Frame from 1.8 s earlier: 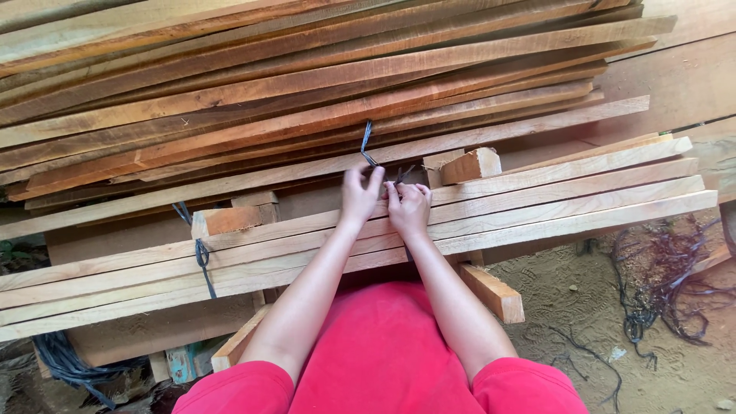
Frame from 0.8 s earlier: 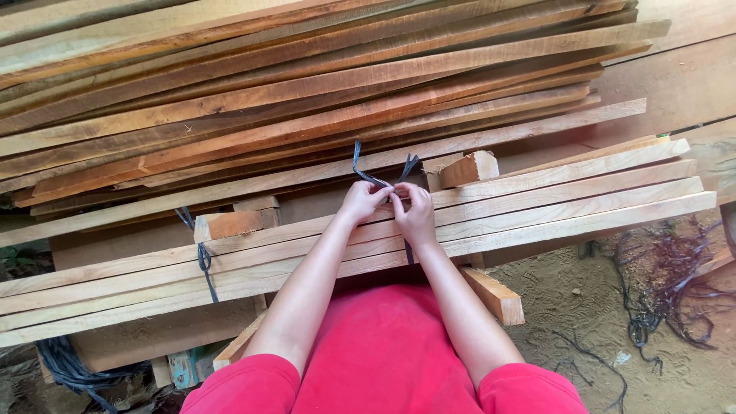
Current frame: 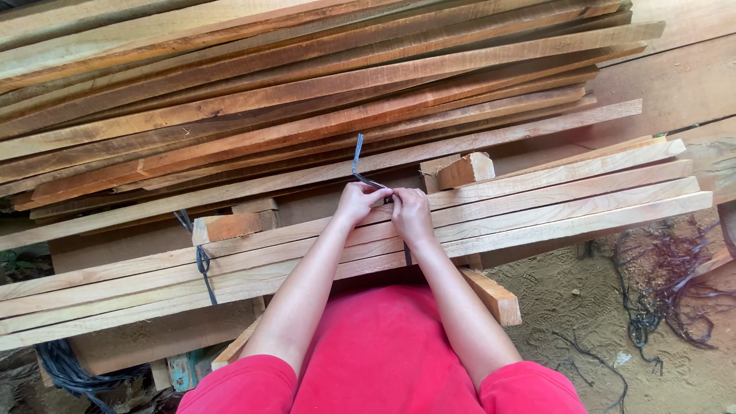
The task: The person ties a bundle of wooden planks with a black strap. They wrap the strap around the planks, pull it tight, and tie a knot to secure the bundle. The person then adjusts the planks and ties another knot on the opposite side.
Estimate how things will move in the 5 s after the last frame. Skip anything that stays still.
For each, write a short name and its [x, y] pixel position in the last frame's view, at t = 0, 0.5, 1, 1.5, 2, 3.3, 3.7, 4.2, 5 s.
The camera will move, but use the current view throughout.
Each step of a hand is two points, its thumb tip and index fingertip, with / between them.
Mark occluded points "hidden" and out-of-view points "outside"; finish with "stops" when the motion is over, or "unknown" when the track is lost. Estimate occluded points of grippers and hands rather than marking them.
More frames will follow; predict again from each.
black plastic strap: [389, 195] [386, 197] [384, 197] [382, 198] [382, 199] [383, 190] [384, 203] [384, 210] [388, 210]
left hand: [389, 193]/[388, 192] [387, 190]/[384, 189] [384, 188]/[381, 186] [382, 187]/[379, 186] [386, 188]/[383, 186] [386, 179]/[386, 186] [380, 176]/[382, 183] [390, 193]/[383, 206] [388, 191]/[383, 205]
right hand: [395, 198]/[390, 195] [392, 200]/[388, 186] [390, 206]/[388, 186] [390, 207]/[388, 189] [388, 208]/[384, 196] [389, 197]/[381, 196] [385, 221]/[384, 223] [386, 219]/[385, 221] [387, 215]/[389, 218]

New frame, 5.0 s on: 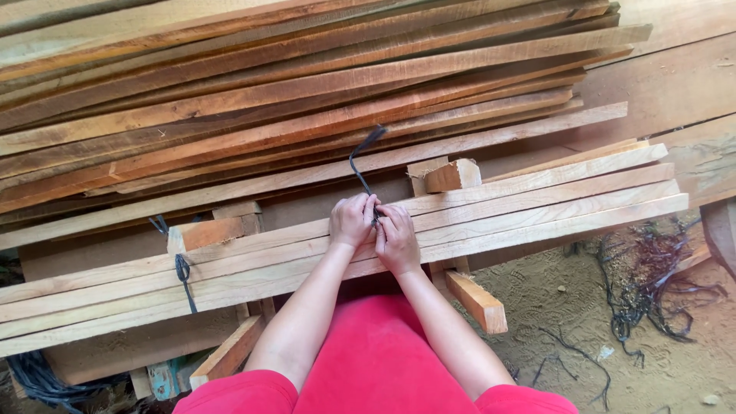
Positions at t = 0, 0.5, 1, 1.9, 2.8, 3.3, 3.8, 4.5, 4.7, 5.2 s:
black plastic strap: [376, 215] [373, 208] [373, 205] [376, 215] [373, 194] [377, 217] [378, 224] [378, 219] [380, 200] [381, 214]
left hand: [375, 196]/[371, 210] [371, 187]/[377, 196] [371, 189]/[376, 195] [377, 208]/[376, 210] [367, 205]/[373, 208] [370, 196]/[375, 201] [368, 194]/[374, 207] [383, 200]/[383, 197] [382, 201]/[387, 201] [383, 198]/[383, 193]
right hand: [375, 220]/[377, 223] [374, 220]/[376, 223] [374, 216]/[375, 227] [374, 233]/[375, 230] [379, 188]/[375, 200] [377, 233]/[377, 242] [376, 240]/[377, 237] [379, 236]/[380, 236] [381, 203]/[374, 215] [379, 235]/[375, 242]

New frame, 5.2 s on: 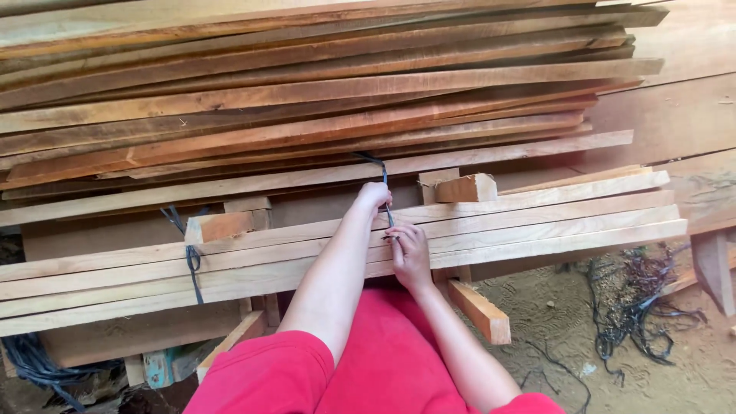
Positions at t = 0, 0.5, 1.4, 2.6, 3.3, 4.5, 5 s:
black plastic strap: [390, 216] [388, 201] [391, 203] [393, 209] stops
left hand: [391, 200]/[391, 195] [378, 179]/[380, 188] [380, 203]/[387, 199] [392, 207]/[392, 201] [391, 206]/[390, 200] [392, 187]/[392, 193] [393, 182]/[394, 189]
right hand: [391, 236]/[386, 243] [391, 194]/[396, 190] [393, 196]/[386, 198] [397, 209]/[398, 211] [399, 206]/[402, 205] [394, 233]/[397, 240] [399, 216]/[393, 220]

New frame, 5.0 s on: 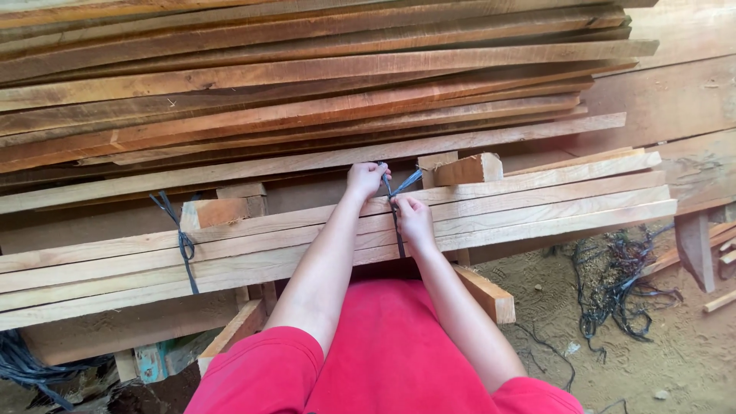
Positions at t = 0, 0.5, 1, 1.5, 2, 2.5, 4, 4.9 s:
bundle of pale wooden planks: [340, 236] [340, 236] [340, 236] [341, 235] [346, 239] [350, 237] [311, 243] [312, 253]
black plastic strap: [391, 197] [391, 197] [394, 200] [401, 237] stops
left hand: [388, 168]/[390, 175] [384, 168]/[387, 175] [384, 161]/[387, 167] [322, 217]/[305, 196] [325, 227]/[309, 211] [327, 226]/[311, 212] [323, 222]/[318, 204] [290, 276]/[305, 274]
right hand: [397, 199]/[391, 203] [399, 204]/[391, 209] [400, 210]/[391, 211] [396, 219]/[409, 197] [398, 225]/[409, 205] [400, 225]/[411, 204] [339, 240]/[350, 215] [342, 264]/[350, 219]

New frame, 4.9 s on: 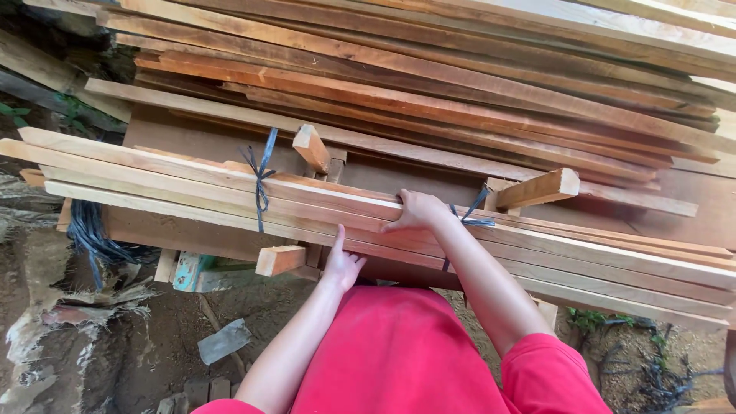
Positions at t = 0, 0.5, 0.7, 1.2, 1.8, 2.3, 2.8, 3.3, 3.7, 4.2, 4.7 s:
bundle of pale wooden planks: [357, 221] [354, 219] [351, 216] [357, 209] [363, 201] [364, 204] [353, 195] [342, 195] [334, 199] [341, 194] [368, 205]
left hand: [341, 219]/[346, 233] [339, 212]/[351, 230] [323, 208]/[349, 222] [325, 217]/[356, 215] [357, 193]/[360, 214] [365, 182]/[382, 198] [360, 175]/[373, 191] [333, 175]/[358, 189] [329, 186]/[357, 190] [333, 178]/[358, 190] [312, 209]/[343, 214]
right hand: [385, 232]/[402, 200] [387, 234]/[401, 202] [389, 235]/[402, 199] [389, 238]/[405, 197] [383, 198]/[410, 209] [381, 204]/[410, 213] [369, 168]/[384, 190] [352, 170]/[370, 194] [337, 173]/[363, 190] [391, 180]/[397, 170] [438, 239]/[449, 199]

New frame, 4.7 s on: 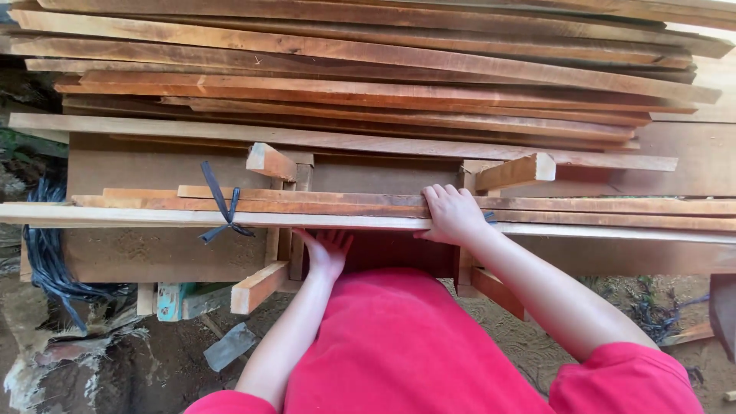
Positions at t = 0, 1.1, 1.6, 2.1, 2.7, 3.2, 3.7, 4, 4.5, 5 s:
bundle of pale wooden planks: [345, 212] [340, 225] [341, 219] [341, 222] [342, 221] [340, 225] stops
left hand: [287, 226]/[322, 221] [287, 225]/[308, 222] [294, 223]/[316, 223] [294, 224]/[307, 230] [289, 226]/[305, 229] [288, 230]/[307, 231] [289, 228]/[305, 229] [291, 227]/[307, 227] [291, 226]/[315, 229] [290, 230]/[316, 235]
right hand: [422, 236]/[428, 193] [410, 230]/[423, 206] [398, 208]/[416, 205] [395, 205]/[409, 196] [391, 192]/[409, 195] [376, 205]/[402, 200] [364, 266]/[372, 203] [366, 259]/[372, 200] [384, 207]/[397, 186] [393, 218]/[417, 201]

